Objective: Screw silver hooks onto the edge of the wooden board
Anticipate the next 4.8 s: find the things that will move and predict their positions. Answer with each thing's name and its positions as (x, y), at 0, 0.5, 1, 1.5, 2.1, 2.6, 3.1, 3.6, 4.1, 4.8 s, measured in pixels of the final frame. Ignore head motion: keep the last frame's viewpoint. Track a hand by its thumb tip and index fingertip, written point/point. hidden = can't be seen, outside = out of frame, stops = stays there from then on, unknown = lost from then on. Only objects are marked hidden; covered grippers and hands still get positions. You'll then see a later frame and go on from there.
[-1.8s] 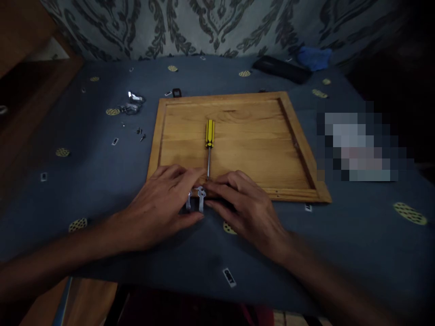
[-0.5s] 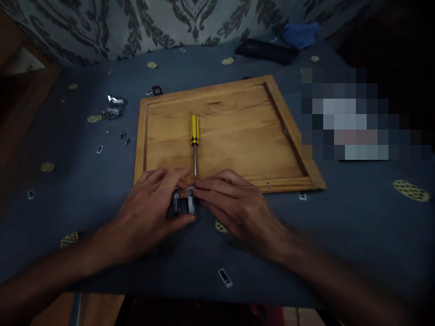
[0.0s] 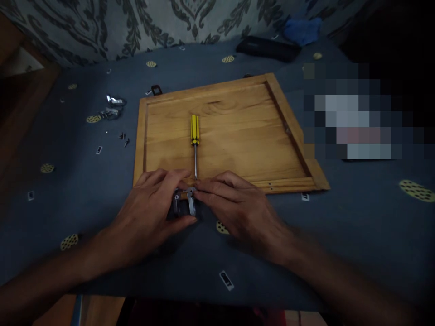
right hand: (208, 198)/(190, 196) (206, 199)/(190, 196) (203, 202)/(190, 198) (202, 201)/(190, 199) (204, 200)/(193, 199) (206, 200)/(193, 200) (207, 200)/(193, 197) (203, 207)/(194, 207) stops

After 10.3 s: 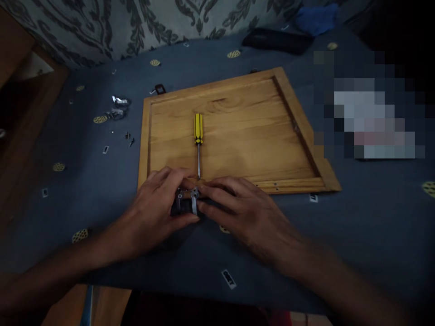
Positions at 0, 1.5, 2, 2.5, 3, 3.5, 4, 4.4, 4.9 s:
left hand: (192, 212)/(196, 176) (191, 209)/(197, 179) (191, 210)/(196, 180) (190, 209)/(195, 183) (193, 215)/(195, 178) (192, 210)/(198, 179) (191, 209)/(196, 180) (195, 214)/(196, 176) (201, 219)/(192, 192)
right hand: (203, 208)/(199, 206) (207, 210)/(197, 208) (204, 210)/(198, 208) (205, 209)/(197, 208) (208, 211)/(198, 211) (210, 214)/(197, 209) (206, 209)/(196, 207) (212, 205)/(196, 204) (169, 147)/(168, 152)

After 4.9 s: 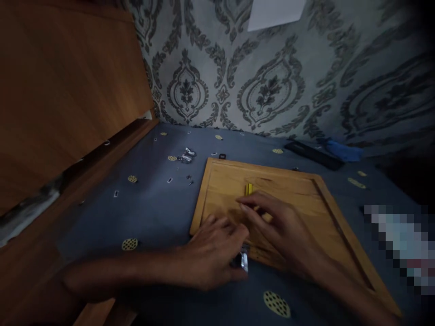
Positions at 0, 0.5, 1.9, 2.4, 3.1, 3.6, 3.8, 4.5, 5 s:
small screw: hidden hidden (262, 232) (257, 240) (248, 246) (246, 246) stops
left hand: (248, 281)/(244, 249) (249, 280)/(246, 246) (240, 270)/(242, 250) (237, 267)/(244, 249) (235, 267)/(246, 236) (236, 266)/(248, 239) stops
right hand: (241, 205)/(235, 207) (175, 176)/(176, 168) (270, 233)/(263, 230) (265, 235)/(262, 233) (251, 245)/(246, 245) (247, 249)/(242, 254) (248, 248)/(242, 255) (248, 245)/(242, 247) (249, 247)/(244, 254)

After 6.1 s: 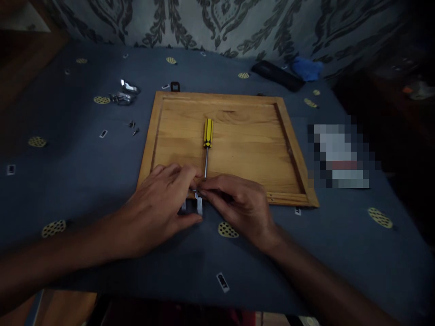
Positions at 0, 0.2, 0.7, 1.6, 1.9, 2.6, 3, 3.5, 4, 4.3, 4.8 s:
right hand: (202, 189)/(196, 191) (204, 188)/(198, 193) (203, 189)/(199, 193) (207, 190)/(201, 193) (206, 190)/(202, 195) (205, 192)/(197, 199) (204, 195)/(194, 197) (204, 199)/(197, 202) (207, 198)/(195, 196) (208, 196)/(196, 195) (209, 197)/(197, 193)

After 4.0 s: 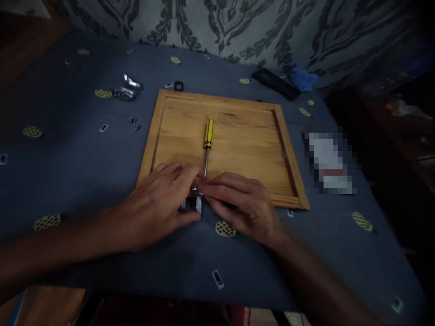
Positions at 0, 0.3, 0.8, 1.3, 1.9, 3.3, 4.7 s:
yellow-handled screwdriver: (208, 144) (208, 144) (208, 144) (208, 144) (208, 144) (208, 144) (235, 146)
right hand: (208, 197)/(195, 194) (208, 195)/(197, 193) (209, 195)/(197, 191) (205, 193)/(196, 187) (201, 192)/(197, 190) (207, 192)/(202, 192) (216, 151)/(228, 152)

